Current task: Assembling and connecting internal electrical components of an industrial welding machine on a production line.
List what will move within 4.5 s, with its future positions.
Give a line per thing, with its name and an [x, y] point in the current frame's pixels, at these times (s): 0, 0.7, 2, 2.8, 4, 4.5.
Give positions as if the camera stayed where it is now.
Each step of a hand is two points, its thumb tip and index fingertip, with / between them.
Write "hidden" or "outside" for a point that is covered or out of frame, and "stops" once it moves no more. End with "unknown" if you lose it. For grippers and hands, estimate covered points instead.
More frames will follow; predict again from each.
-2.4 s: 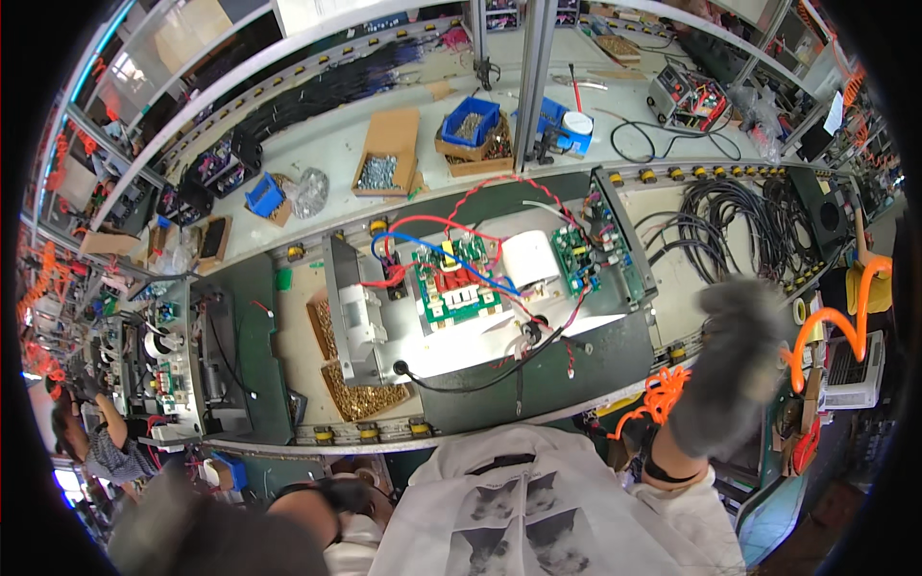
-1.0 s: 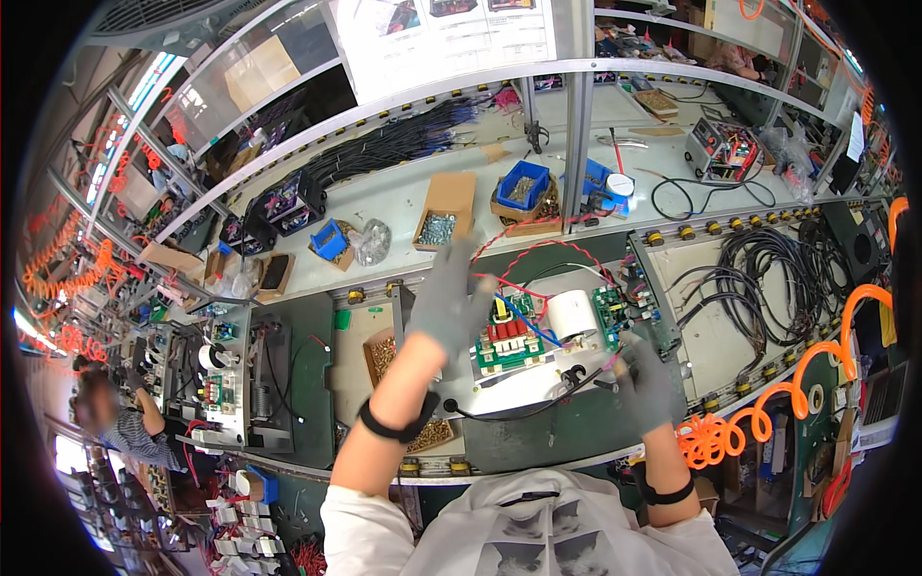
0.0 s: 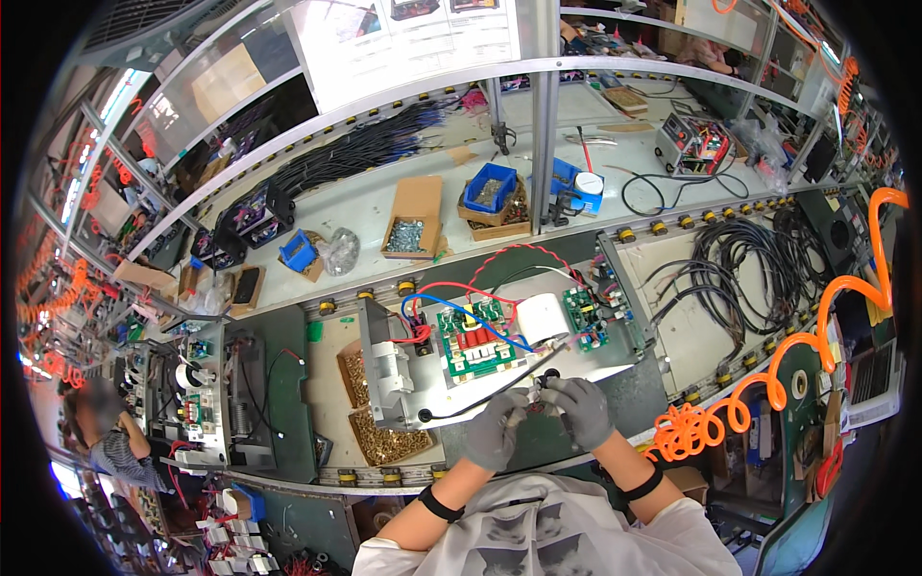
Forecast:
black ferrite ring: [549, 380] [549, 378] [575, 392] [542, 354] [545, 382] [547, 387]
thin red and black lead with white plug: [540, 392] [565, 359] [575, 353] [553, 350] [554, 346] [562, 352]
left hand: [525, 415]/[526, 403] [469, 375]/[481, 378] [567, 376]/[563, 361] [537, 346]/[535, 335] [542, 379]/[539, 368] [529, 415]/[526, 401]
right hand: [553, 408]/[543, 393] [570, 361]/[578, 374] [563, 404]/[562, 390] [545, 376]/[543, 360] [533, 385]/[541, 348] [547, 393]/[551, 373]

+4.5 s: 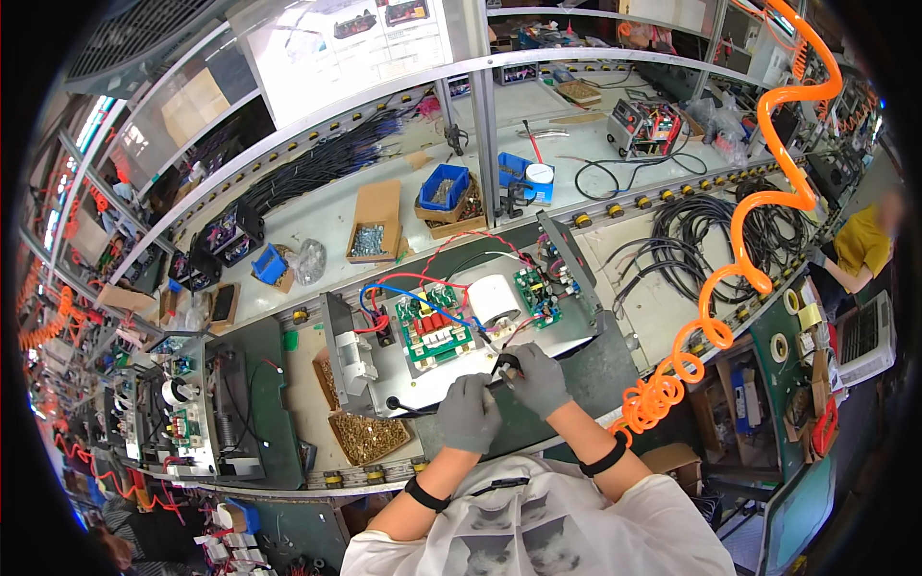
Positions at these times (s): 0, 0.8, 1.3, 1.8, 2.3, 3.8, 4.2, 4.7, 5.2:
welding machine chassis with circuit boards: [461, 314] [454, 317] [575, 272] [638, 290] [638, 290] [638, 290] [638, 290] [638, 290] hidden
welding machine chassis with circuit boards: [184, 410] [184, 410] [184, 410] [184, 410] [184, 410] [262, 395] [232, 407] [305, 381] [375, 357]
dark green work pallet: [504, 396] [492, 397] [589, 362] [661, 327] hidden hidden hidden hidden hidden
dark green work pallet: [252, 403] [252, 403] [252, 403] [252, 403] [259, 412] [295, 410] [353, 387] [372, 381] [382, 387]
left hand: [488, 392]/[484, 378] [358, 379]/[355, 360] [539, 341]/[507, 312] [504, 392]/[484, 369] [330, 454]/[316, 455] [414, 447]/[410, 438] [406, 496]/[408, 489] [312, 429]/[309, 428] [355, 370]/[353, 364]
right hand: [508, 371]/[509, 352] [542, 374]/[544, 361] [586, 396]/[603, 371] [564, 427]/[564, 404] [491, 421]/[487, 399] [320, 469]/[307, 455] [364, 506]/[345, 482] [418, 474]/[426, 464] [512, 364]/[530, 364]

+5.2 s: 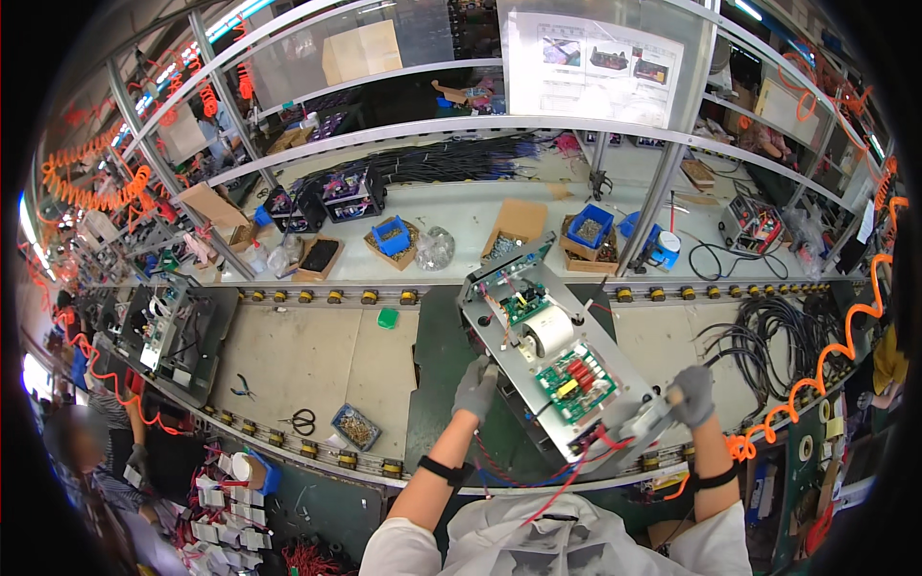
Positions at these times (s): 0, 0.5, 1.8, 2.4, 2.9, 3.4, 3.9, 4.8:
multicolored wire harness with white plug: hidden hidden [491, 365] [497, 354] [500, 351] [514, 346] [503, 343] [507, 353]
left hand: [495, 368]/[486, 361] [507, 373]/[497, 376] [510, 389]/[511, 376] [492, 354]/[490, 345] [493, 354]/[489, 343] [512, 353]/[498, 336] [492, 342]/[490, 340] [491, 349]/[487, 342]
right hand: [664, 393]/[676, 396] [680, 356]/[693, 373] [537, 336]/[536, 331] [512, 340]/[505, 331] [514, 326]/[511, 320] [534, 290]/[537, 285] [523, 294]/[530, 290] [518, 302]/[516, 288]

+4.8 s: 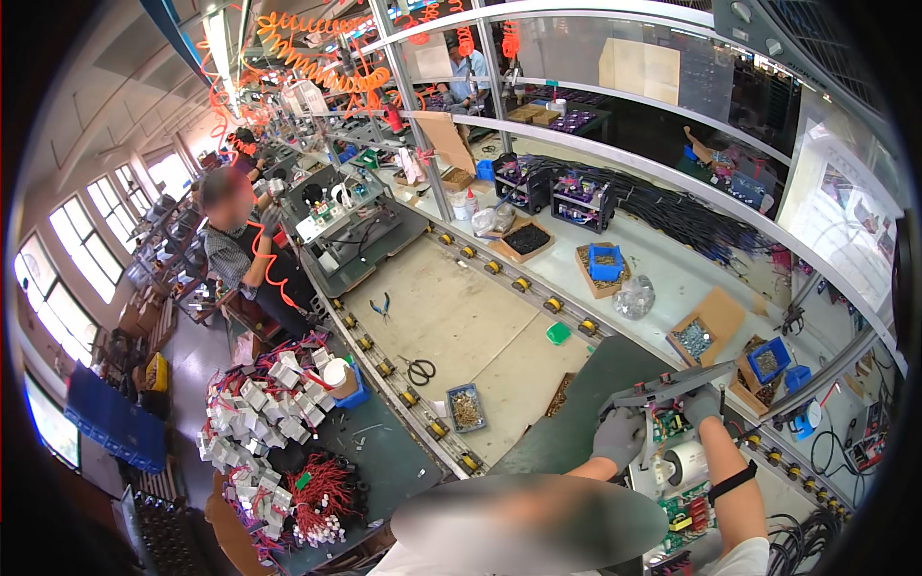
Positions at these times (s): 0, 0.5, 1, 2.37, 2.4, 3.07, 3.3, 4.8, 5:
welding machine chassis with circuit boards: [680, 480] [701, 474] stops
left hand: [640, 429]/[641, 420] [652, 404]/[648, 385] [650, 393]/[645, 382] [653, 393]/[642, 388] [653, 393]/[642, 389] [653, 392]/[637, 395] stops
right hand: [682, 398]/[688, 383] [672, 389]/[685, 386] [663, 392]/[669, 391] [669, 398]/[674, 401] [670, 397]/[676, 401] [663, 390]/[666, 394] [665, 393]/[669, 395] [664, 392]/[669, 398] [669, 393]/[678, 395]

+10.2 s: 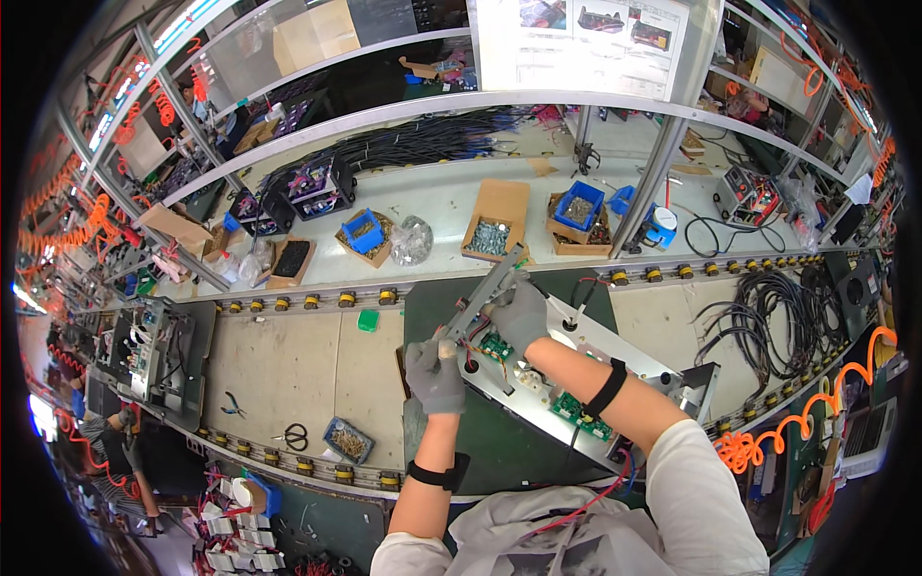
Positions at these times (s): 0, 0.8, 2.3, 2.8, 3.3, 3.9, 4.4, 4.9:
welding machine chassis with circuit boards: [558, 377] [568, 374] [568, 374] [577, 377] [572, 364] [571, 372] stops
dark green work pallet: [500, 415] [500, 415] [500, 415] [542, 444] [543, 429] [513, 429] stops
multicolored wire harness with white plug: [497, 364] [497, 364] [518, 453] [571, 412] stops
thick red and blue wires: [621, 480] [621, 480] [621, 480] [621, 480] [621, 480] [651, 486] stops
left hand: [448, 343]/[446, 342] [464, 370]/[458, 365] [497, 477]/[507, 480] [468, 440]/[468, 439] [446, 382]/[451, 383] [558, 472]/[559, 483] [557, 464]/[549, 438] [595, 440]/[591, 432]
right hand: [485, 308]/[501, 298] [692, 383]/[725, 349] [515, 466]/[511, 450] [607, 480]/[604, 470] [634, 474]/[641, 464] [657, 489]/[664, 481] [637, 410]/[630, 393] [615, 439]/[610, 428]

